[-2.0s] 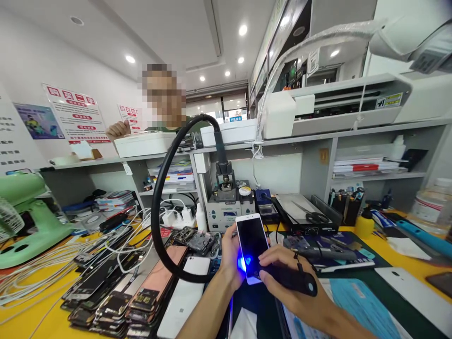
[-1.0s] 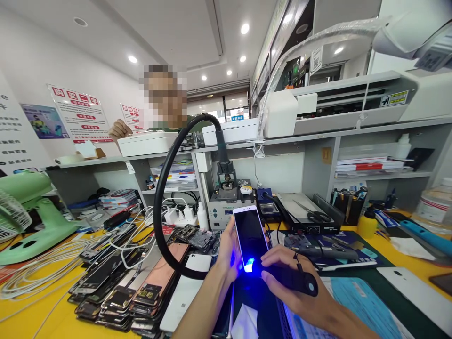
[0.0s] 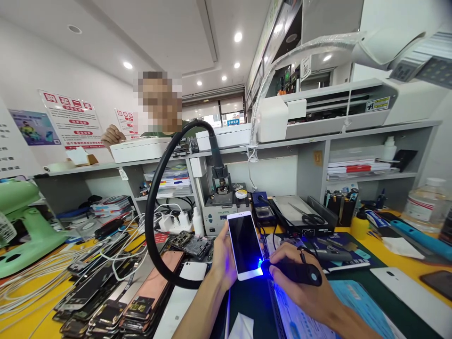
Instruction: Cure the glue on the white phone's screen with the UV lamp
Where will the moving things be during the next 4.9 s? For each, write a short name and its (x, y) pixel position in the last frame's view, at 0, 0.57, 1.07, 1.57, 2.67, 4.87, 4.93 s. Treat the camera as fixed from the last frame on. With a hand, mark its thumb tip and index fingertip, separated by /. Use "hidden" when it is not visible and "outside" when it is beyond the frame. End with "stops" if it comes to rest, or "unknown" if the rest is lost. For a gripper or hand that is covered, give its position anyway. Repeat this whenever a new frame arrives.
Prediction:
white phone with black screen: (245, 245) (249, 249) (253, 253) (257, 256) (259, 258) hidden hidden
black UV flashlight: (292, 272) (291, 262) (291, 255) (293, 249) (290, 251) stops

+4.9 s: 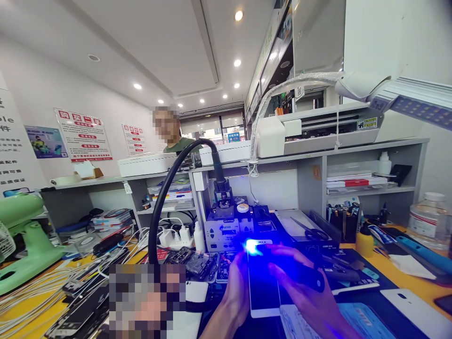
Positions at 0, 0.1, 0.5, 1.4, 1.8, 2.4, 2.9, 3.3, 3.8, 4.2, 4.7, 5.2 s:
white phone with black screen: hidden hidden hidden (258, 271) (257, 269) (256, 267) (253, 267) (252, 266) stops
black UV flashlight: (292, 267) (292, 267) (289, 270) (286, 277) (285, 277) (281, 281) (280, 289) (280, 293) (279, 296) (279, 297) (285, 292) (293, 285)
right hand: (274, 264)/(270, 255) (273, 264)/(270, 255) (270, 266)/(268, 255) (269, 276)/(265, 263) (267, 279)/(263, 265) (266, 284)/(260, 274) (265, 291)/(260, 281) (265, 296)/(261, 286) (264, 299)/(259, 290) (263, 301)/(258, 292) (267, 294)/(265, 291) (277, 287)/(276, 290)

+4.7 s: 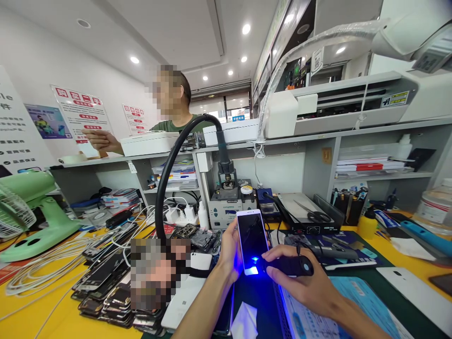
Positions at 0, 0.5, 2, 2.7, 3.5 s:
white phone with black screen: (252, 241) (252, 242) (261, 249) stops
black UV flashlight: (286, 266) (294, 260) (301, 245) (303, 239) (299, 243)
left hand: (243, 217)/(262, 223) (240, 215)/(263, 224) (249, 219)/(269, 225) (253, 223)/(266, 222) (252, 223)/(263, 222)
right hand: (269, 267)/(266, 264) (278, 261)/(277, 264) (282, 236)/(281, 237) (287, 233)/(285, 225) (283, 240)/(278, 230)

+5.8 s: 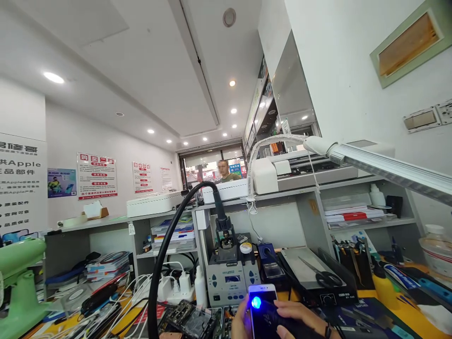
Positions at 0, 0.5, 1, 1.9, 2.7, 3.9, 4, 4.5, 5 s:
white phone with black screen: (266, 322) (266, 323) (266, 335) (269, 333) (269, 333) (273, 336) stops
black UV flashlight: hidden hidden (298, 326) (303, 329) (302, 329) (314, 320) (314, 318) (306, 326) (302, 330)
left hand: (254, 292)/(263, 288) (253, 292)/(265, 293) (253, 293)/(266, 296) (252, 295)/(262, 292) (251, 292)/(265, 291) (256, 292)/(275, 298) (254, 291)/(277, 298) (253, 290)/(274, 295) (252, 293)/(271, 292)

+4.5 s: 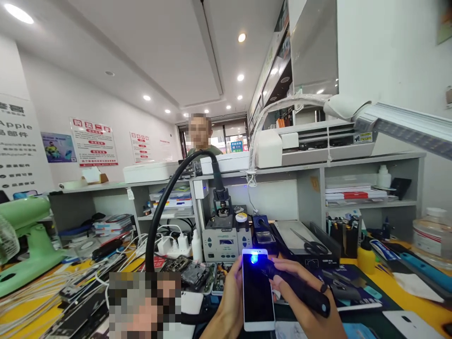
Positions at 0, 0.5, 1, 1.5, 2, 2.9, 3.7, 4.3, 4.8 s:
white phone with black screen: (257, 288) (258, 289) (259, 289) (259, 287) (258, 286) (254, 282) (248, 276) (246, 274) (253, 282)
black UV flashlight: (294, 284) (289, 287) (290, 285) (292, 288) (289, 293) (286, 301) (287, 315) (292, 305) (293, 281)
left hand: (246, 252)/(266, 257) (245, 255)/(263, 255) (242, 256)/(262, 257) (242, 255)/(261, 258) (242, 258)/(258, 257) (238, 252)/(256, 255) (233, 248)/(255, 254) (232, 247)/(253, 252) (237, 251)/(257, 256)
right hand: (278, 276)/(275, 267) (272, 283)/(269, 270) (270, 281)/(268, 267) (273, 279)/(272, 270) (270, 289)/(268, 280) (269, 296)/(266, 291) (269, 313)/(266, 312) (274, 301)/(271, 302) (277, 271)/(271, 270)

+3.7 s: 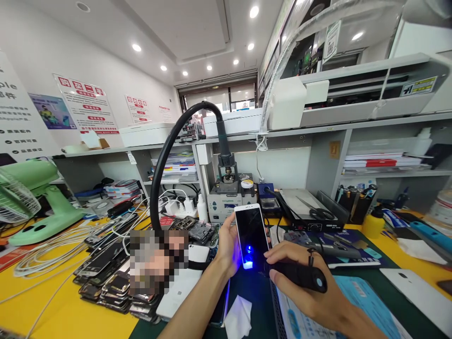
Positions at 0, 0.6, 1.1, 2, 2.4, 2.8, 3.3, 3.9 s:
white phone with black screen: (252, 236) (250, 234) (257, 241) (259, 248) stops
black UV flashlight: (292, 271) (298, 264) (302, 243) (307, 198) (291, 196) (288, 202) (286, 200) (283, 200)
left hand: (238, 211)/(260, 218) (237, 210)/(259, 216) (242, 214)/(263, 220) (248, 218)/(269, 223) (246, 217)/(265, 222) stops
right hand: (273, 269)/(270, 267) (279, 259)/(275, 259) (285, 234)/(278, 233) (327, 170)/(306, 199) (303, 172)/(286, 197) (297, 179)/(282, 201) (296, 177)/(280, 198) (295, 176)/(279, 198)

